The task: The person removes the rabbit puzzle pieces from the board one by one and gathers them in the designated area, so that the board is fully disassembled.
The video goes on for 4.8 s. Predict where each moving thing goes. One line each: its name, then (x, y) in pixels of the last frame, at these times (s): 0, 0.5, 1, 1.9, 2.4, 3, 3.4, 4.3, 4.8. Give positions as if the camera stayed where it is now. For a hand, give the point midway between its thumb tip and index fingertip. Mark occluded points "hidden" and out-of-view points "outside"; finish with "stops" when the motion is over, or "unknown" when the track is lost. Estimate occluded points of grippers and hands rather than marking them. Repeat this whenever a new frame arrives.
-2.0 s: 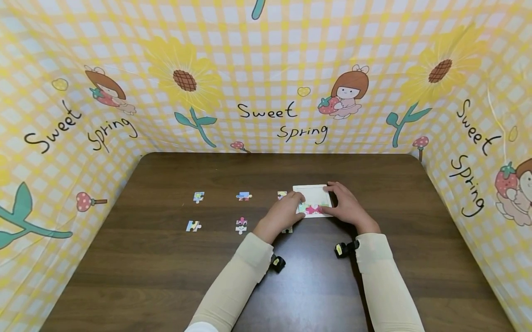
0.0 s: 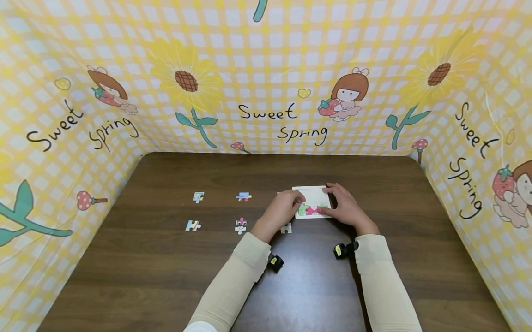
green corner puzzle piece with pink patch: (302, 209) (299, 206) (249, 220) (187, 253) (181, 258) stops
left hand: (294, 201) (286, 199) (237, 210) (178, 244) (174, 247) (172, 248) (173, 249) (211, 217) (267, 199)

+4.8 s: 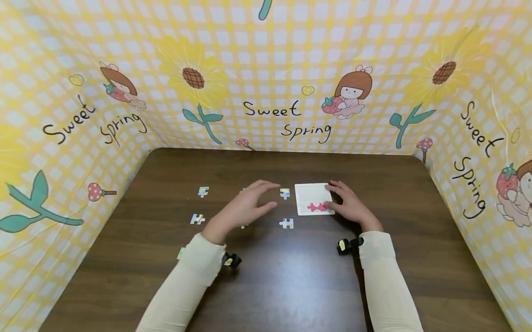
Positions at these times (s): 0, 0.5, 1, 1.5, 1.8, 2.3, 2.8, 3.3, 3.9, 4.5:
pink edge puzzle piece: (314, 207) (314, 207) (316, 208) (315, 208) (315, 208) (315, 208) (316, 208) (316, 207) (318, 209) (285, 226)
left hand: (269, 195) (306, 199) (308, 203) (305, 205) (306, 205) (305, 207) (304, 205) (303, 202) (304, 206) (272, 223)

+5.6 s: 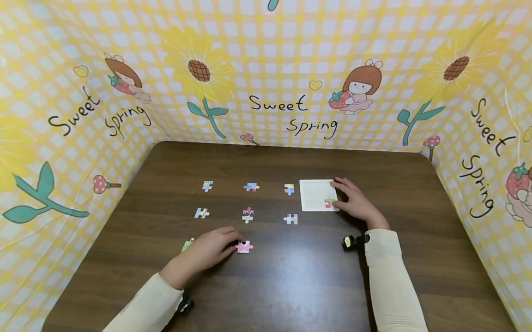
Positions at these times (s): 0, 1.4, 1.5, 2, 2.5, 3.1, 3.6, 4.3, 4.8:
left hand: (233, 243) (239, 238) (246, 233) (304, 204) (323, 196) stops

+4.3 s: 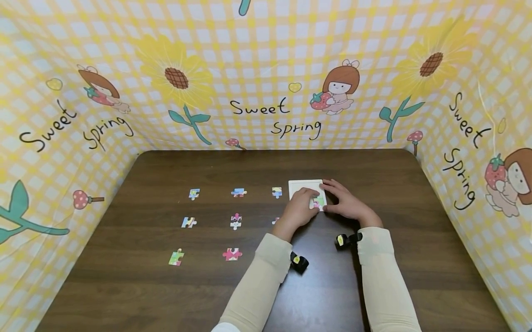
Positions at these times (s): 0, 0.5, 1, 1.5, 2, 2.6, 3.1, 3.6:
green corner puzzle piece with pink patch: (319, 202) (319, 201) (317, 200) (308, 203) (291, 233) (280, 255) (280, 256) hidden
left hand: (309, 200) (308, 199) (306, 198) (297, 201) (280, 229) (271, 251) (271, 251) unknown

